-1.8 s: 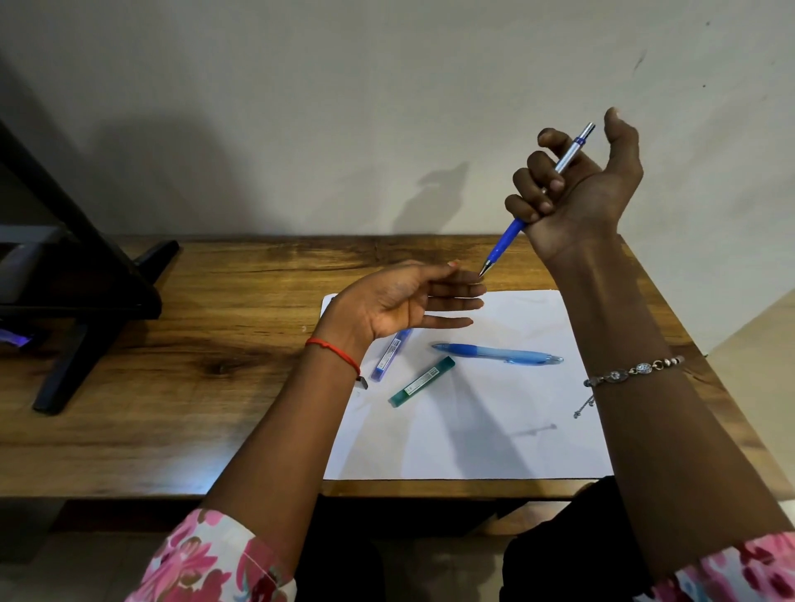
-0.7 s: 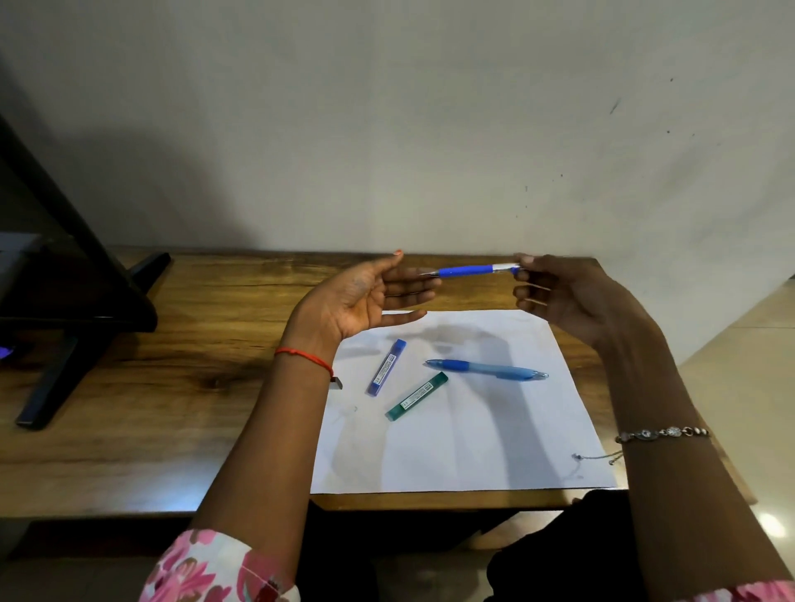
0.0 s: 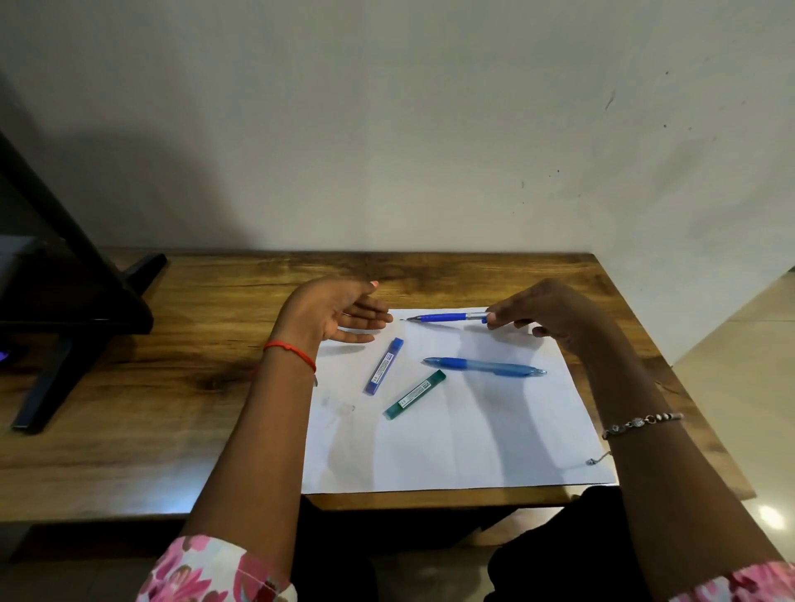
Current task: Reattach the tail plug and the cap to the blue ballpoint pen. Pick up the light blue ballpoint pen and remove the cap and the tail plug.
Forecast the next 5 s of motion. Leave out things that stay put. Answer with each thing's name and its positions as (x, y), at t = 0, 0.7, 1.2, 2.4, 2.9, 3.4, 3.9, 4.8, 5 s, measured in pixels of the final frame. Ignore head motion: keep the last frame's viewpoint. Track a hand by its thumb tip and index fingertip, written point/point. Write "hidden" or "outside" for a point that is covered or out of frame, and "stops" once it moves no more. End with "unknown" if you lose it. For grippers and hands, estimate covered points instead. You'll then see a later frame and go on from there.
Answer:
light blue mechanical pencil: (484, 366) (484, 366) (484, 366) (452, 299) (447, 286) (446, 286) (448, 285) (445, 295) (445, 295)
left hand: (378, 285)/(387, 316) (376, 299)/(384, 316) (388, 303)/(392, 314) (450, 292)/(458, 296) (448, 291)/(460, 297) (448, 289)/(460, 297) (448, 288)/(462, 297) (448, 297)/(458, 308) (446, 297)/(456, 308)
right hand: (488, 319)/(488, 313) (478, 331)/(475, 321) (474, 326)/(471, 317) (460, 294)/(457, 285) (491, 227)/(469, 236) (488, 224)/(466, 239) (491, 225)/(468, 241) (494, 240)/(484, 248) (485, 241)/(477, 251)

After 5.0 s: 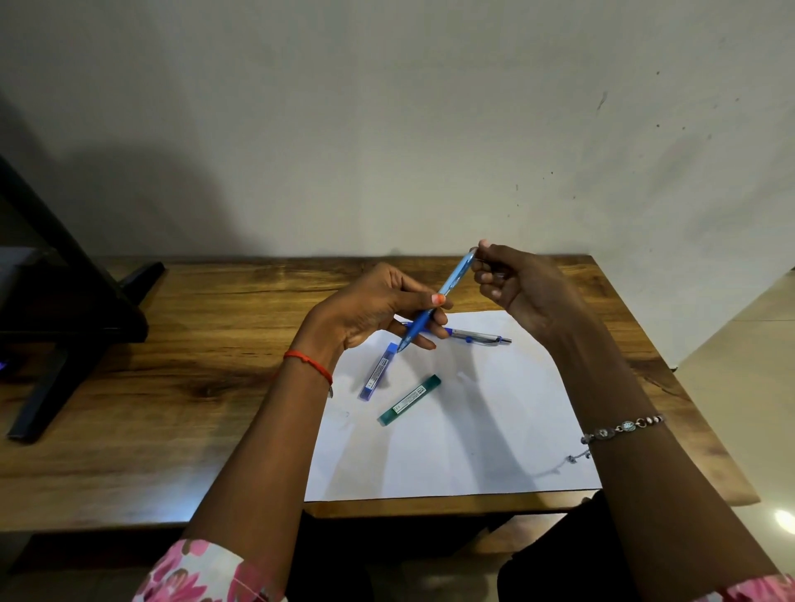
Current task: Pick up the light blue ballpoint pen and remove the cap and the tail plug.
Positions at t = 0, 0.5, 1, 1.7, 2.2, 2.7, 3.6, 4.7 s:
light blue mechanical pencil: (439, 299) (436, 309) (417, 304) (419, 308) (420, 308) (419, 310) (428, 329) (427, 343)
tiny pencil tail plug: (476, 251) hidden hidden hidden hidden hidden (478, 366) (478, 366)
left hand: (440, 301)/(450, 312) (441, 311)/(446, 327) (424, 302)/(431, 314) (426, 306)/(431, 318) (426, 306)/(430, 318) (426, 309)/(431, 321) (431, 330)/(430, 334) (399, 341)/(416, 325)
right hand: (478, 244)/(470, 254) (510, 242)/(506, 249) (489, 355)/(475, 354) (473, 365)/(457, 357) (489, 363)/(467, 359) (496, 357)/(474, 357) (458, 325)/(446, 309) (451, 360)/(449, 340)

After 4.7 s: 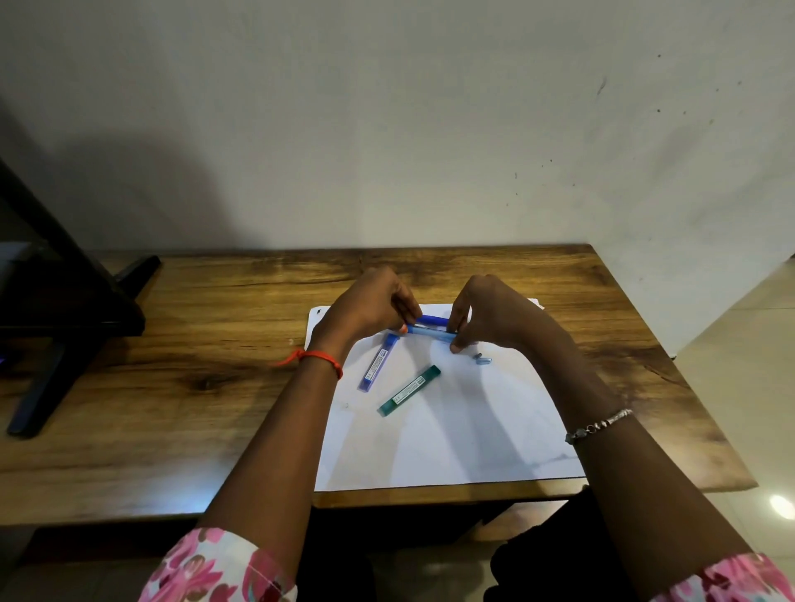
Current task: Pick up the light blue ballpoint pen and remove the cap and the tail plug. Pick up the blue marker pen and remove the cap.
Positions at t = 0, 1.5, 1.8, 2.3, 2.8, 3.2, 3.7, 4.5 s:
blue pencil lead case: (379, 362) (379, 362) (405, 350) (436, 292) (434, 293) (434, 297) (420, 307) (407, 308)
small blue lead case cap: (393, 339) (393, 338) (411, 312) (446, 264) (446, 264) (470, 247) (474, 294) hidden
left hand: (398, 331)/(415, 315) (397, 357)/(376, 347) (421, 342)/(404, 342) (424, 281)/(446, 294) (427, 288)/(452, 292) (425, 295)/(449, 296) (419, 298)/(437, 305) (416, 297)/(422, 309)
right hand: (451, 350)/(448, 330) (428, 337)/(426, 331) (420, 316)/(424, 323) (444, 259)/(447, 273) (442, 254)/(448, 271) (466, 236)/(466, 247) (453, 287)/(438, 294) (447, 308)/(431, 305)

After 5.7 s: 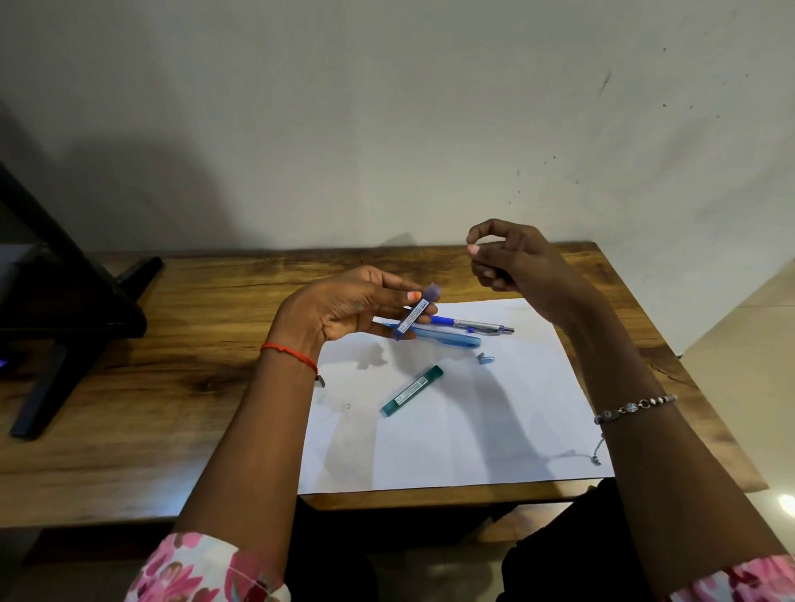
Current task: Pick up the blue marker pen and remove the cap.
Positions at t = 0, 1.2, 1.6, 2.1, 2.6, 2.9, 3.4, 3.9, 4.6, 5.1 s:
blue pencil lead case: (415, 313) (415, 311) (414, 309) (413, 308) (413, 308) (413, 309) (414, 312) (415, 310) (393, 370) (392, 372)
small blue lead case cap: hidden hidden (504, 224) (448, 271) (440, 281) (439, 283) (436, 289) (439, 289) (420, 357) (422, 362)
left hand: (420, 297)/(436, 297) (426, 296)/(443, 302) (421, 294)/(439, 299) (420, 293)/(436, 298) (420, 296)/(434, 303) (421, 298)/(434, 303) (419, 302)/(434, 310) (420, 296)/(432, 307) (408, 285)/(416, 296) (413, 289)/(422, 298)
right hand: (470, 249)/(470, 248) (468, 264)/(461, 260) (503, 227)/(488, 216) (446, 280)/(442, 263) (437, 287)/(431, 264) (437, 289)/(431, 263) (434, 299)/(427, 272) (436, 299)/(431, 274) (419, 363)/(414, 350) (441, 285)/(437, 291)

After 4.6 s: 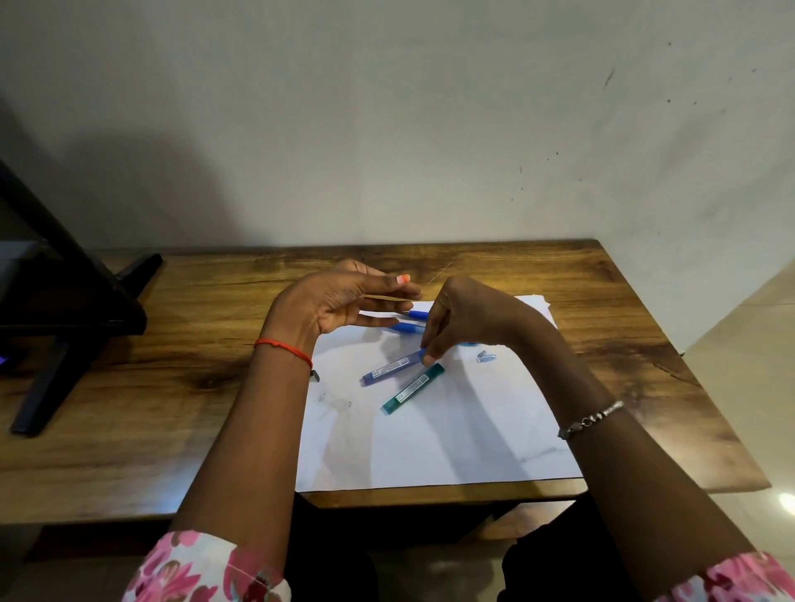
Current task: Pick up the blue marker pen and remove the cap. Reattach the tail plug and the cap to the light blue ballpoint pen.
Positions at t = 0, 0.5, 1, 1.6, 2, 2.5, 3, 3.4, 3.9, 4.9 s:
light blue mechanical pencil: (419, 330) (419, 330) (419, 330) (439, 331) (438, 281) (435, 279) (434, 280) (435, 281) (430, 287) (431, 287)
thin pencil lead: hidden hidden hidden (479, 243) (498, 204) (497, 207) (477, 216) hidden hidden hidden
left hand: (410, 283)/(417, 293) (415, 286)/(423, 296) (420, 308)/(425, 301) (434, 331)/(438, 320) (427, 297)/(433, 282) (427, 295)/(434, 279) (428, 296)/(435, 281) (428, 297)/(434, 283) (423, 301)/(429, 289) (425, 301)/(431, 289)
right hand: (421, 360)/(416, 348) (442, 282)/(438, 289) (458, 265)/(454, 272) (474, 245)/(466, 252) (490, 212)/(483, 209) (488, 215)/(482, 201) (462, 230)/(457, 211) (476, 213)/(463, 214) (486, 343)/(483, 337) (470, 356)/(470, 348)

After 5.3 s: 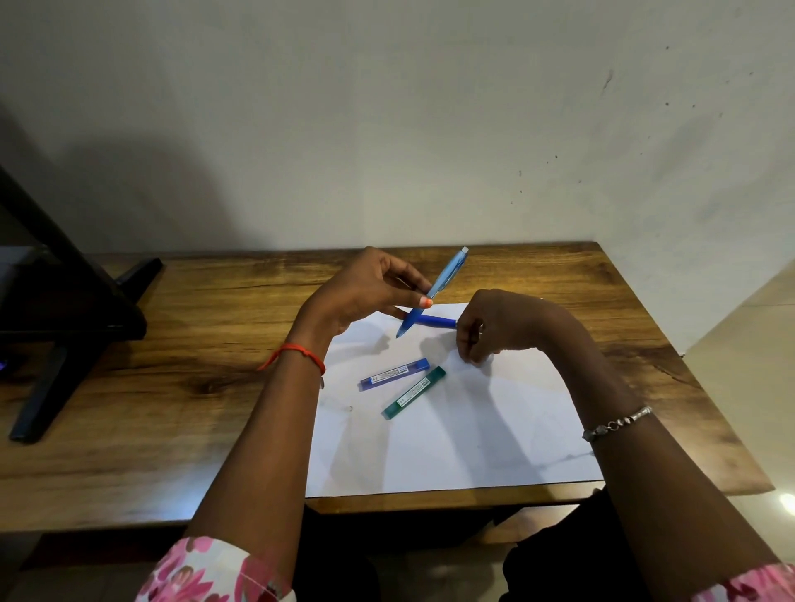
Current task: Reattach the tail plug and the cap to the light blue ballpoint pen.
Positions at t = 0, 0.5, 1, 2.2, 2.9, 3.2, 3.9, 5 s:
light blue mechanical pencil: (432, 292) (431, 293) (431, 293) (431, 293) (435, 294) (436, 278) (433, 276) (435, 289)
small translucent blue pencil cap: (490, 360) (490, 360) (490, 360) (490, 360) (490, 360) (490, 360) hidden (468, 224)
tiny pencil tail plug: hidden hidden (466, 251) (465, 246) (465, 244) (457, 223) (454, 219) (463, 234)
right hand: (471, 360)/(464, 359) (467, 318)/(453, 318) (469, 262)/(459, 259) (467, 248)/(462, 240) (467, 249)/(458, 239) (466, 295)/(469, 306) (469, 319)/(466, 321) (473, 219)/(473, 203)

